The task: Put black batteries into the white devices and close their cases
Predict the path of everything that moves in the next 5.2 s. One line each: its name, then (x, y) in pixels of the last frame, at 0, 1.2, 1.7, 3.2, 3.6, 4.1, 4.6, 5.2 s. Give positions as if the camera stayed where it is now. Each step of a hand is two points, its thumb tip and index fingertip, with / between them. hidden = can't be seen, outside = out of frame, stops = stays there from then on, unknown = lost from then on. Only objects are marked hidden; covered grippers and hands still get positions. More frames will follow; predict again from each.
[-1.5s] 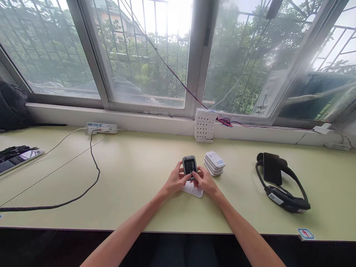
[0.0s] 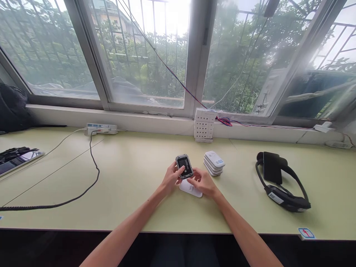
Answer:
white back cover with blue label: (191, 189) (190, 180) (190, 179) (197, 170) (197, 170) (193, 172) (192, 174) (189, 173)
right hand: (188, 180)/(187, 173) (186, 185)/(188, 178) (187, 183)/(188, 176) (198, 167)/(197, 168) (199, 164)/(199, 166) (195, 167)/(196, 169) (193, 169)/(195, 171) (190, 173)/(191, 170)

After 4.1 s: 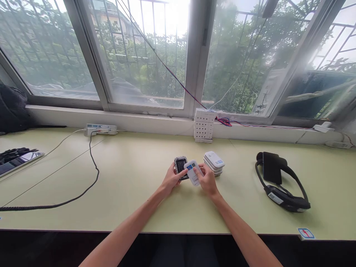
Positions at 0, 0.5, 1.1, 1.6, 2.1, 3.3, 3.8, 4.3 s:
white device body with black battery: (181, 167) (181, 167) (180, 167) (180, 167) (181, 169) (185, 171) (186, 172) (188, 173)
right hand: (195, 167)/(196, 169) (193, 169)/(194, 172) (190, 174)/(190, 170) (189, 174)/(190, 169) (193, 169)/(194, 165) (189, 173)/(191, 165) (190, 173)/(191, 166) (192, 170)/(191, 168)

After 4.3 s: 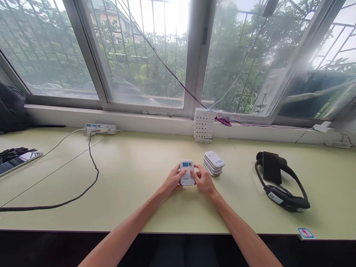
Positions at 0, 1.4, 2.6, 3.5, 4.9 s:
white device body with black battery: (187, 173) (190, 183) (187, 185) stops
white back cover with blue label: (187, 172) (190, 183) (187, 185) stops
left hand: (187, 168)/(190, 166) (190, 171)/(196, 175) (190, 171)/(194, 177) stops
right hand: (191, 170)/(191, 168) (193, 168)/(198, 180) (191, 171)/(197, 181) stops

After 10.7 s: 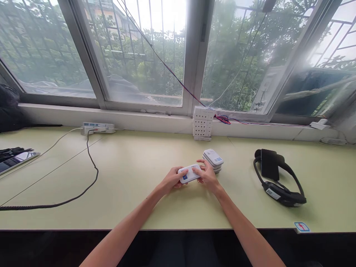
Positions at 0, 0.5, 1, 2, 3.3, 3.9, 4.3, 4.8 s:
white device body with black battery: (190, 174) (189, 170) (189, 166) (191, 163) (212, 154) (212, 154) (212, 154) (200, 155)
white back cover with blue label: (190, 173) (189, 170) (189, 166) (191, 162) (212, 153) (212, 153) (212, 153) (200, 154)
stack of white devices: (213, 160) (213, 160) (213, 160) (213, 160) (213, 160) (212, 159) (211, 160) (200, 160)
left hand: (189, 170)/(189, 174) (186, 165)/(185, 172) (187, 166)/(185, 170) (191, 170)/(194, 168) (192, 171)/(192, 177) (191, 170)/(191, 176) (191, 170)/(191, 176) (182, 162)/(182, 163)
right hand: (194, 168)/(197, 163) (188, 173)/(193, 161) (193, 166)/(199, 158) (192, 171)/(194, 157) (211, 156)/(215, 151) (208, 164)/(221, 150) (211, 167)/(221, 150) (201, 169)/(205, 152)

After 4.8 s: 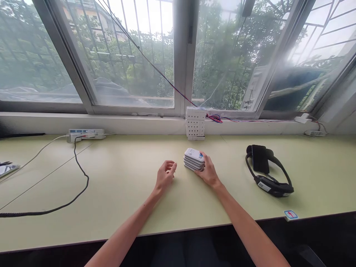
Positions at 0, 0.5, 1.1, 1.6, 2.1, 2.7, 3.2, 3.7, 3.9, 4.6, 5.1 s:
white device body with black battery: (194, 155) (185, 160) (185, 159) (185, 159) (185, 159) (185, 160) (198, 156) (190, 169) (189, 170) (190, 170) (193, 170)
white back cover with blue label: (194, 154) (185, 158) (185, 158) (185, 158) (185, 158) (185, 158) (198, 155) (189, 168) (188, 170) (189, 170) (184, 169)
stack of white devices: (194, 161) (185, 166) (185, 167) (185, 167) (185, 167) (185, 167) (176, 161) (173, 161) stops
left hand: (177, 164)/(176, 164) (181, 167)/(177, 155) (163, 162)/(164, 163) (163, 167)/(165, 169) (171, 164)/(170, 159) (184, 176)/(180, 157) (178, 169)/(171, 155) (180, 171)/(177, 161) (187, 178)/(187, 175) (186, 176)/(190, 168) (179, 173)/(185, 171)
right hand: (196, 169)/(199, 152) (189, 175)/(191, 154) (207, 157)/(205, 158) (205, 165)/(203, 166) (203, 158)/(202, 154) (191, 165)/(191, 156) (209, 154)/(205, 152) (196, 161)/(192, 159) (192, 164)/(189, 160) (193, 164)/(189, 160) (196, 160)/(191, 159)

